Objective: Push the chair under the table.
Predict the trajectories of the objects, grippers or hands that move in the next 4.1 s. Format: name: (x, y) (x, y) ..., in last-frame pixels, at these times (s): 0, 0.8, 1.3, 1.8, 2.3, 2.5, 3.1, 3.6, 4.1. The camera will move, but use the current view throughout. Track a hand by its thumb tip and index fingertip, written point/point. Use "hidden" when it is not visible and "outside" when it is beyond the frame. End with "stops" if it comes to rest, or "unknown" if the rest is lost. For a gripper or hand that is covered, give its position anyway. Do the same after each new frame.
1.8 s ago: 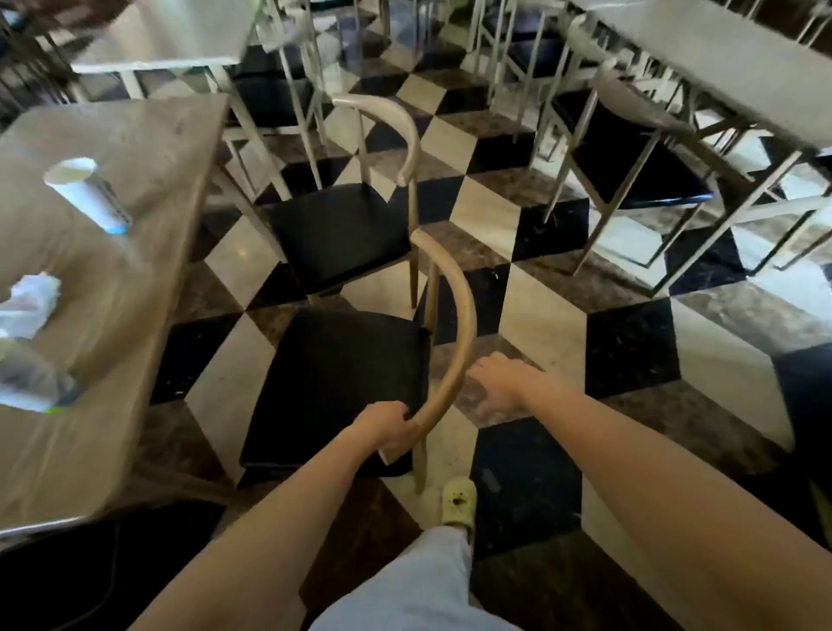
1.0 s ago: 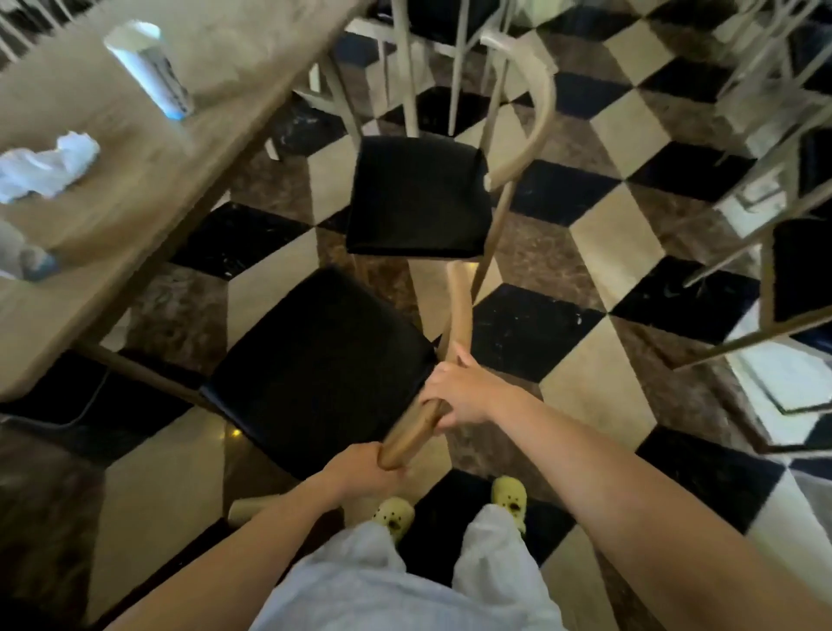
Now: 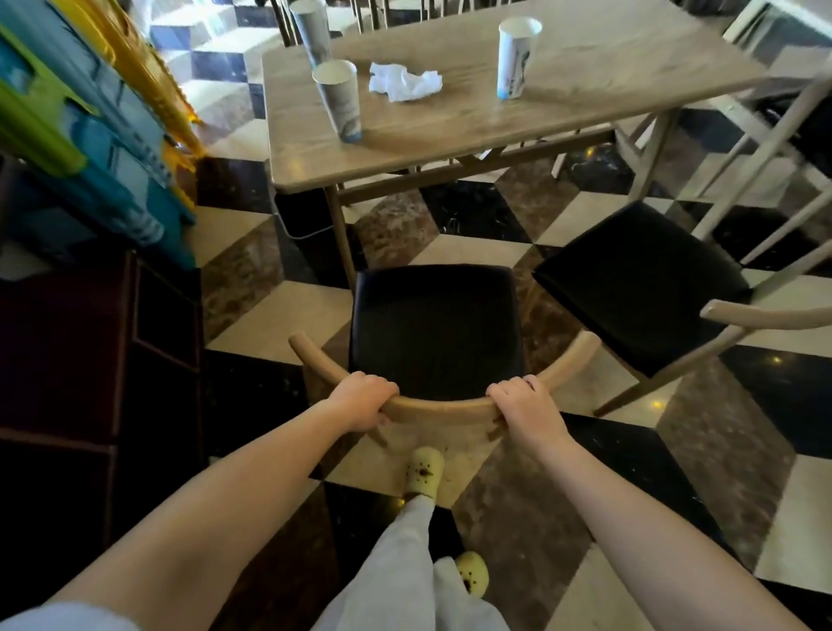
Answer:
wooden chair with black seat: (438, 345) (436, 272) (430, 244) (427, 247) (429, 245) (430, 239) stops
left hand: (390, 419)/(399, 403) (401, 290)/(406, 279) (405, 245)/(406, 231) (413, 234)/(410, 219) (421, 232)/(394, 206) (430, 226)/(385, 205) (426, 227)/(382, 207) (458, 296)/(441, 295) (512, 403)/(507, 410)
right hand: (498, 408)/(484, 392) (495, 274)/(485, 263) (492, 224)/(481, 214) (506, 219)/(486, 208) (497, 220)/(495, 187) (469, 220)/(499, 192) (466, 221)/(498, 191) (516, 270)/(512, 245) (597, 415)/(593, 415)

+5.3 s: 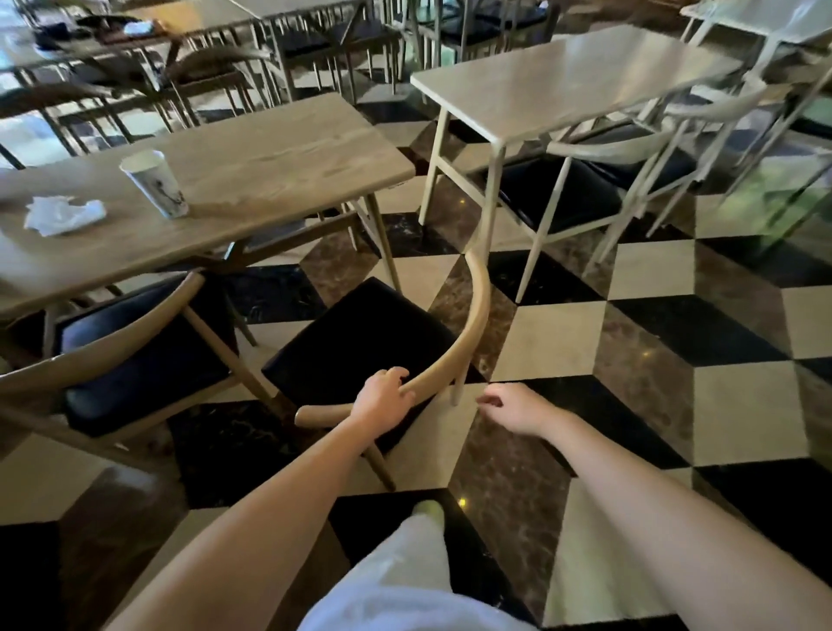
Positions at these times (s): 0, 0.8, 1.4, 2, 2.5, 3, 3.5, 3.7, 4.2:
wooden chair with black seat: (370, 358) (376, 358) (384, 357) (354, 323) (333, 297) (325, 279) (329, 265) (327, 258) (328, 249)
left hand: (413, 387)/(407, 368) (434, 382)/(415, 378) (432, 386)/(414, 380) (363, 349)/(353, 344) (302, 312)/(298, 306) (291, 289)/(287, 282) (306, 281)/(302, 276) (306, 272)/(301, 268) (308, 273)/(304, 268)
right hand: (476, 404)/(473, 402) (472, 337)/(456, 326) (478, 332)/(465, 326) (429, 307)/(416, 303) (373, 286)/(367, 275) (362, 267)/(355, 255) (370, 257)/(361, 247) (368, 251)/(360, 242) (368, 248)/(361, 240)

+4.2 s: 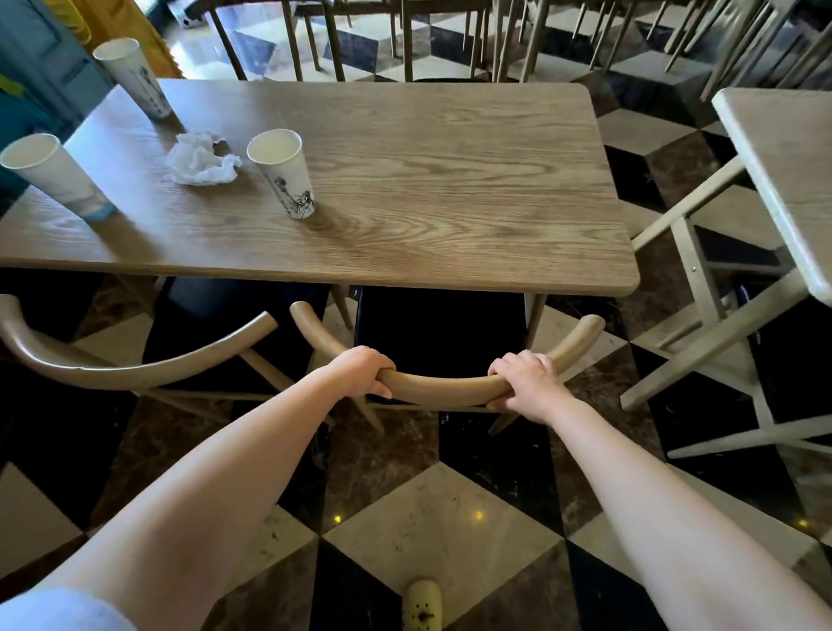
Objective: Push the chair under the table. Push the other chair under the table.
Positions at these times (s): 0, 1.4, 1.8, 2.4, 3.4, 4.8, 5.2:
wooden chair with black seat: (442, 349) (454, 176) stops
left hand: (390, 391)/(395, 370) (652, 306)/(621, 311) (633, 223)/(617, 228) (595, 152)/(587, 167) (546, 79)/(535, 94) outside outside
right hand: (489, 400)/(489, 375) (728, 357)/(722, 366) (725, 241)/(723, 257) (636, 129)/(634, 143) (561, 72)/(559, 83) outside outside

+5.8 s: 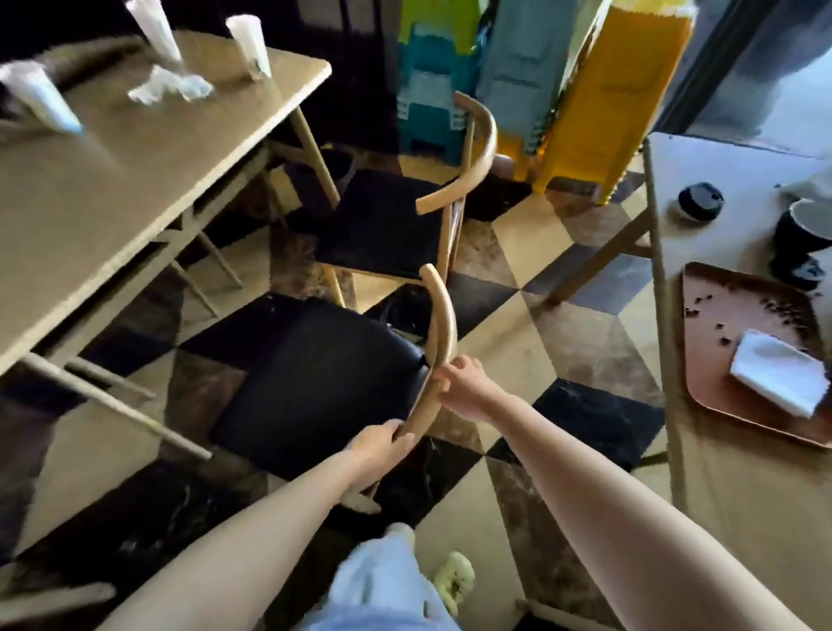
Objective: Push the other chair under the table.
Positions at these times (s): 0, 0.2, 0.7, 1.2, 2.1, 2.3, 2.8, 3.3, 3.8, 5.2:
wooden chair with black seat: (338, 388) (334, 389) (337, 394) (331, 393) (265, 361) (256, 357) (249, 352) (219, 329) (202, 321) (202, 322)
left hand: (411, 432)/(402, 422) (412, 433)/(400, 431) (414, 432)/(399, 435) (412, 442)/(392, 437) (249, 375)/(241, 368) (245, 368)/(238, 363) (253, 355)/(243, 354) (217, 323)/(204, 319) (178, 319)/(166, 315) (289, 293)/(276, 293)
right hand: (438, 392)/(434, 375) (443, 389)/(426, 362) (442, 389)/(421, 367) (446, 367)/(426, 354) (314, 307)/(296, 293) (305, 300)/(290, 289) (304, 292)/(286, 285) (268, 265)/(254, 259) (252, 269)/(233, 258) (332, 254)/(329, 237)

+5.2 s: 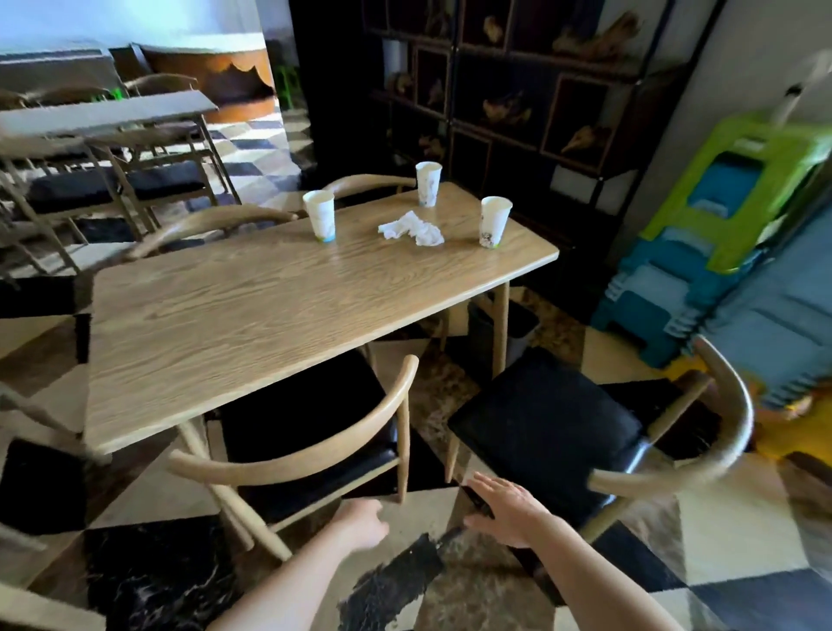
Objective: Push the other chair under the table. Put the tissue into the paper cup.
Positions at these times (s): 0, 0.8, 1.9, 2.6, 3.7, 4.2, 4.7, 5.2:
wooden chair with black seat: (559, 436) (562, 420) (565, 434) (517, 400) (473, 356) (471, 353) (479, 346) (478, 337)
left hand: (388, 521)/(378, 500) (683, 497)/(652, 466) (719, 478)/(664, 480) (623, 421)/(584, 417) (505, 354)/(479, 347) (502, 351)/(475, 347) (503, 331)/(485, 334) (468, 277)/(455, 286)
right hand: (457, 514)/(466, 472) (727, 484)/(709, 453) (742, 427)/(721, 420) (667, 385)/(656, 376) (553, 322)/(545, 315) (549, 325)/(538, 315) (548, 312)/(546, 312) (503, 254)/(510, 260)

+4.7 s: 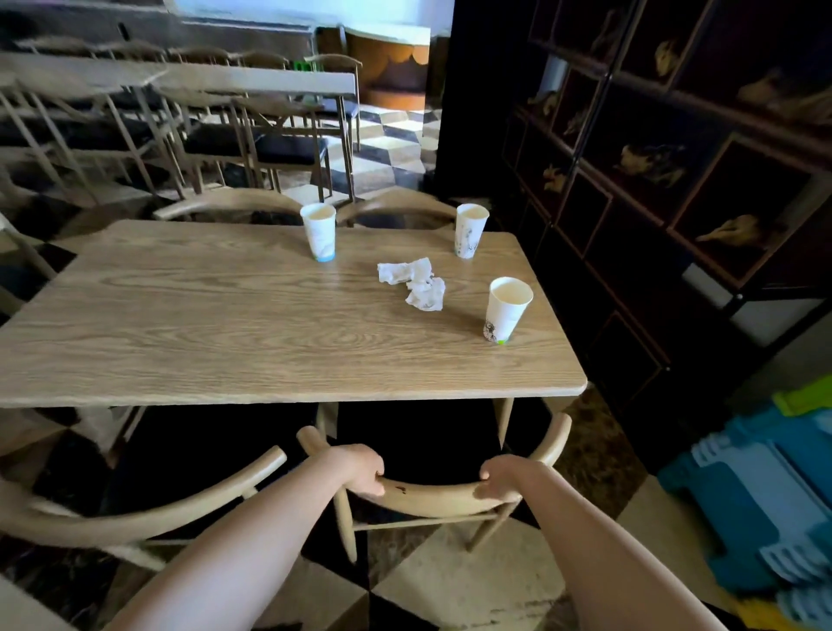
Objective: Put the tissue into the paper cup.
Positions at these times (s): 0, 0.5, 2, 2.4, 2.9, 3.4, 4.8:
crumpled white tissue: (415, 281) (415, 281) (415, 280) (430, 294) (468, 243) (428, 214) (294, 225)
white printed paper cup: (504, 310) (504, 310) (505, 304) (499, 305) (465, 275) (419, 251) (297, 242)
left hand: (386, 483)/(378, 467) (389, 382)/(377, 384) (427, 300)/(428, 279) (426, 295)/(428, 295) (455, 249)/(459, 244) (430, 229)/(424, 229) (309, 247)/(291, 230)
right hand: (473, 487)/(486, 477) (455, 371)/(473, 379) (487, 323)/(510, 301) (482, 326)/(502, 302) (453, 293)/(467, 280) (414, 273)/(425, 255) (321, 272)/(332, 243)

